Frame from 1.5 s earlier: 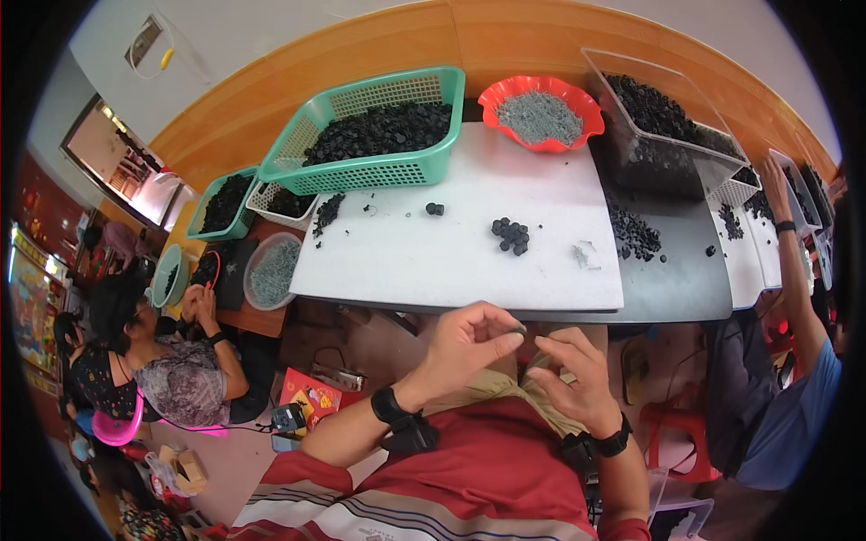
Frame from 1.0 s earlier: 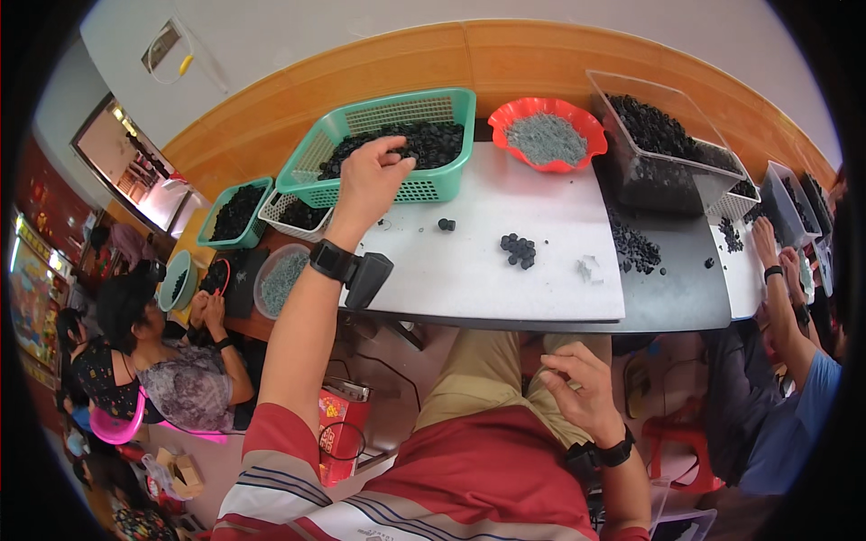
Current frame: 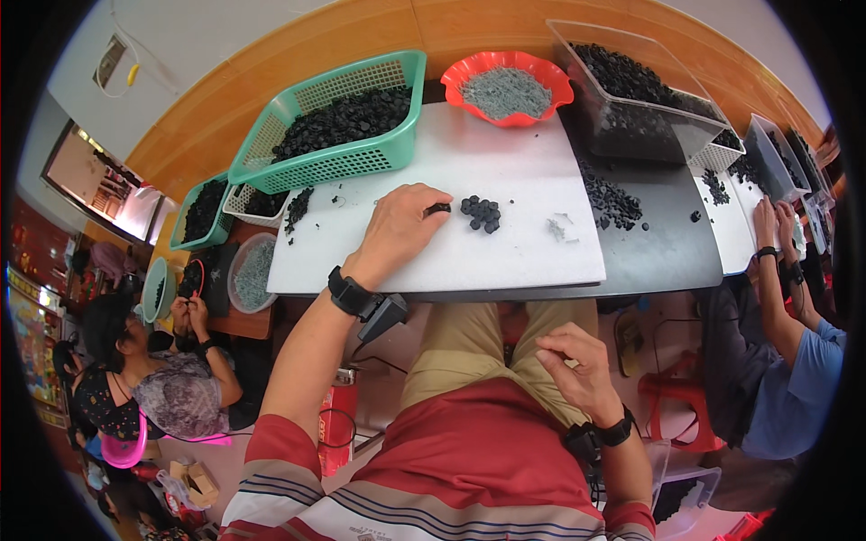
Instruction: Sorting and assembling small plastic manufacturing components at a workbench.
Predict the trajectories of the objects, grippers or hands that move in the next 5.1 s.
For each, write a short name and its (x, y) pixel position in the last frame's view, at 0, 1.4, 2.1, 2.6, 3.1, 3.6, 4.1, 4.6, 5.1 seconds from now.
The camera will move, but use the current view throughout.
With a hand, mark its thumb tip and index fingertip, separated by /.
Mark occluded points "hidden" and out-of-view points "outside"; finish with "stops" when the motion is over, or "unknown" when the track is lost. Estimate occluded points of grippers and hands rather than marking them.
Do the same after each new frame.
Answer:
black round plastic cap: (432, 211) hidden hidden hidden hidden hidden hidden hidden (451, 225)
thin grey plastic pin: hidden hidden hidden hidden hidden hidden (534, 246) (491, 247) (488, 244)
left hand: (443, 215)/(446, 201) (461, 230)/(467, 216) (470, 238)/(472, 222) (471, 240)/(475, 227) (469, 239)/(471, 227) (471, 240)/(474, 230) (474, 244)/(465, 212) (476, 251)/(471, 221) (478, 259)/(477, 232)
right hand: (541, 353)/(539, 342) (563, 363)/(560, 352) (579, 356)/(576, 347) (584, 349)/(580, 341) (597, 265)/(596, 253) (581, 243)/(577, 230) (544, 250)/(550, 244) (495, 246)/(506, 243) (491, 247)/(499, 244)

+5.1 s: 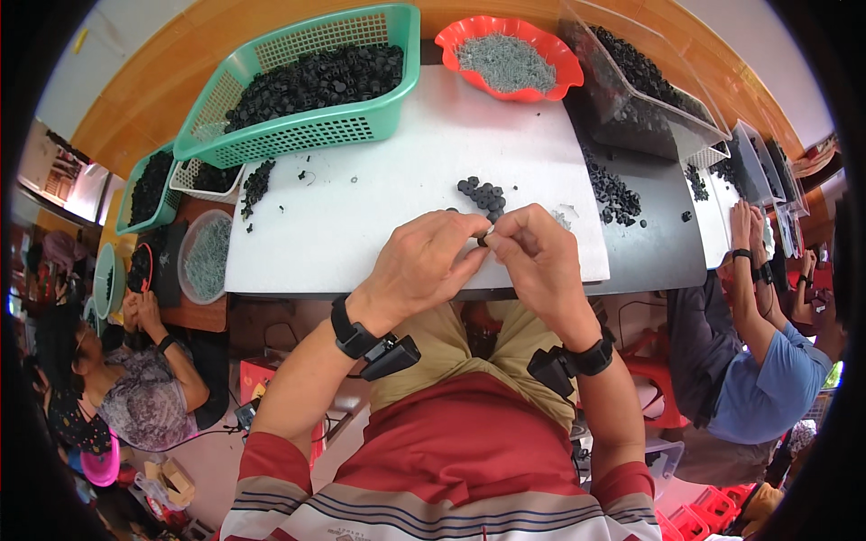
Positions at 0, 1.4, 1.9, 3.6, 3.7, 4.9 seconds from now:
black round plastic cap: hidden (466, 226) (462, 224) hidden hidden (514, 258)
small black plastic hub: (482, 239) (533, 272) (547, 278) (570, 288) (571, 288) (535, 271)
thin grey plastic pin: (489, 234) (529, 271) (538, 272) (563, 283) (564, 283) (530, 272)
left hand: (477, 251)/(483, 223) (516, 279)/(513, 249) (449, 233)/(461, 213) (480, 260)/(487, 246) (490, 268)/(500, 252) (489, 256)/(501, 240)
right hand: (491, 238)/(501, 235) (523, 280)/(540, 261) (539, 287)/(552, 269) (563, 300)/(577, 282) (562, 299)/(577, 281) (532, 283)/(544, 262)

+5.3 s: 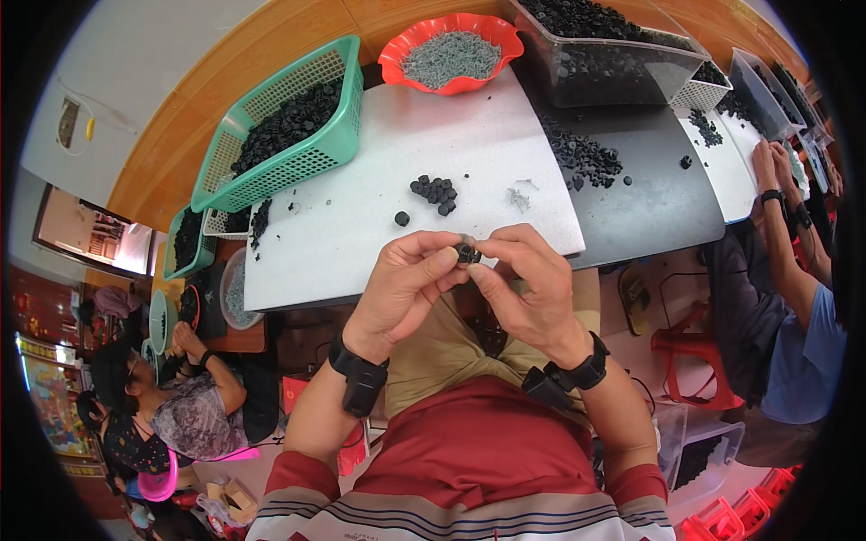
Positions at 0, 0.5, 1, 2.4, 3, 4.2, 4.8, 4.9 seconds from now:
black round plastic cap: (464, 253) (471, 255) (473, 257) (481, 261) (490, 271) (506, 274) (510, 283) (511, 283)
small black plastic hub: (475, 256) (480, 257) (481, 263) (486, 266) (492, 274) (509, 280) (513, 286) (514, 287)
left hand: (444, 253)/(455, 237) (452, 258)/(462, 242) (460, 264)/(466, 246) (465, 267)/(472, 252) (474, 274)/(482, 258) (492, 290)/(496, 267) (492, 293)/(497, 276) (496, 296)/(500, 274)
right hand: (477, 267)/(478, 243) (484, 270)/(485, 247) (487, 272)/(486, 248) (493, 276)/(496, 255) (498, 284)/(503, 263) (512, 289)/(520, 269) (511, 296)/(521, 276) (512, 298)/(523, 278)

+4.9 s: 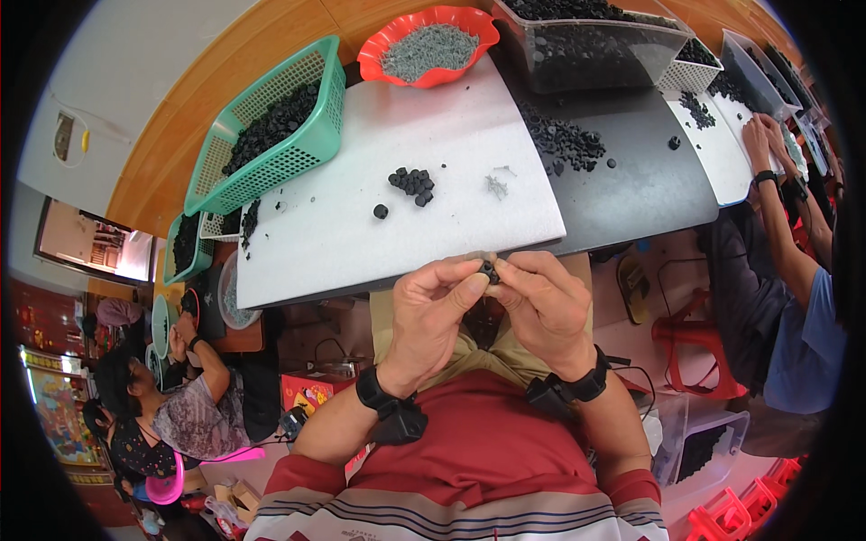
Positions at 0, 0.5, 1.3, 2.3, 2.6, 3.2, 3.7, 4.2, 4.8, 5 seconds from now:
black round plastic cap: (487, 270) (492, 270) (494, 273) (515, 283) (518, 291) (520, 300) (523, 303) (519, 306) (502, 306) (488, 292)
left hand: (474, 284)/(478, 262) (476, 283)/(482, 266) (475, 276)/(488, 263) (505, 296)/(509, 278) (506, 299)/(506, 280) (501, 308)/(502, 283) (505, 308)/(509, 287) (509, 313)/(509, 291) (504, 318)/(499, 293) (489, 302)/(485, 279)
right hand: (492, 286)/(499, 265) (496, 283)/(506, 262) (502, 285)/(507, 266) (511, 296)/(532, 291) (515, 303)/(522, 273) (518, 311)/(526, 291) (520, 317)/(527, 295) (518, 318)/(522, 298) (510, 324)/(508, 300) (522, 304)/(526, 283)

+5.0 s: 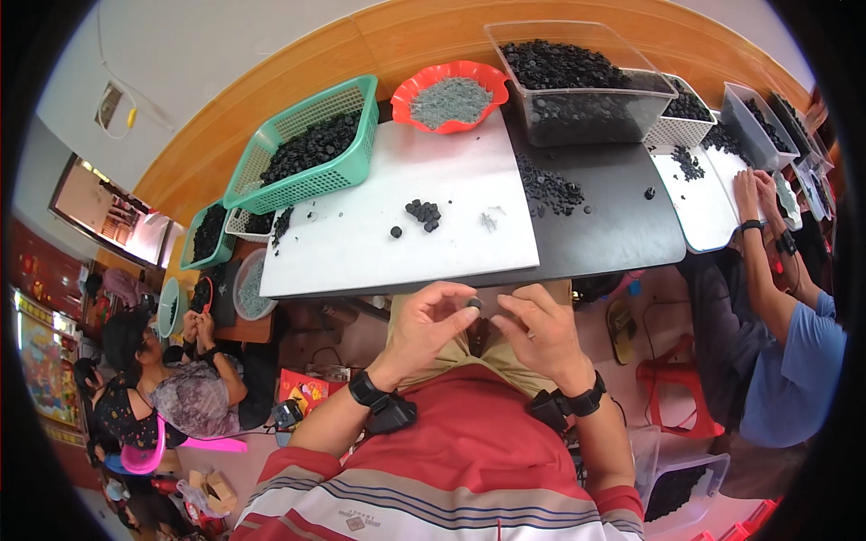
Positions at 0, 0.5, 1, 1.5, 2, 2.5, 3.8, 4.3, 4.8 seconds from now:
black round plastic cap: (474, 304) (391, 247) (271, 152) hidden hidden hidden hidden hidden hidden
small black plastic hub: hidden hidden hidden hidden hidden (405, 236) (419, 238) (428, 244) (430, 245)
left hand: (473, 313)/(473, 295) (395, 256)/(390, 243) (277, 150)/(272, 140) (389, 253)/(385, 236) (405, 242)/(408, 229) (395, 243)/(392, 226) (417, 245)/(417, 233) (425, 250)/(426, 238) (430, 253)/(430, 240)
right hand: (500, 317)/(504, 300) (532, 294)/(535, 277) (541, 296)/(543, 284) (549, 292)/(552, 279) (546, 292)/(551, 278) (545, 296)/(548, 279) (529, 241)/(527, 230) (518, 213)/(515, 200) (519, 209)/(517, 199)

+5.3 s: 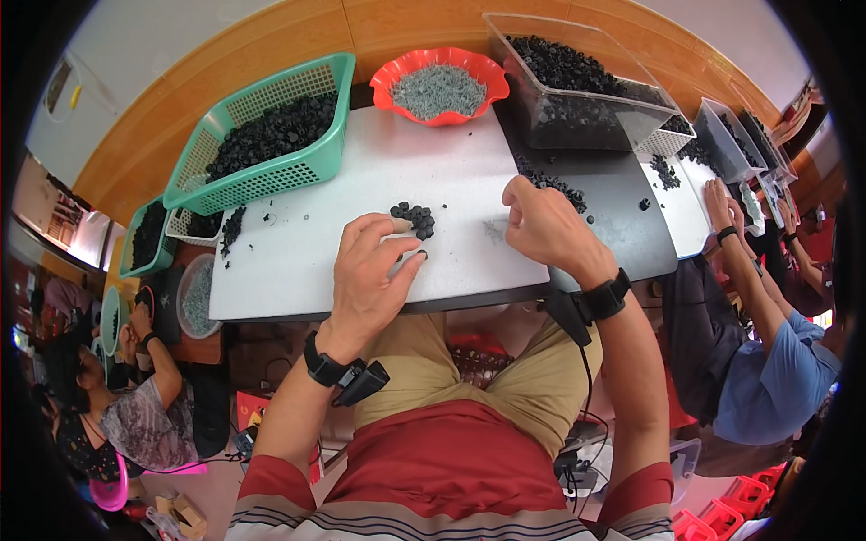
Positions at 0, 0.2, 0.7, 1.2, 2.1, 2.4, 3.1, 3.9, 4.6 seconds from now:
thin grey plastic pin: hidden (508, 218) (491, 257) (499, 269) (511, 290) (513, 291) (519, 296) (527, 303) (527, 309)
left hand: (415, 261)/(415, 244) (428, 256)/(425, 236) (478, 270)/(478, 259) (488, 274)/(484, 272) (496, 287)/(504, 307) (503, 294)/(508, 313) (516, 304)/(514, 304) (516, 314)/(519, 307) (524, 319)/(527, 310)
right hand: (522, 223)/(515, 203) (525, 224)/(526, 203) (506, 269)/(502, 246) (506, 275)/(496, 275) (528, 292)/(525, 283) (523, 299)/(525, 292) (527, 296)/(523, 300) (539, 302)/(524, 322) (533, 312)/(532, 311)

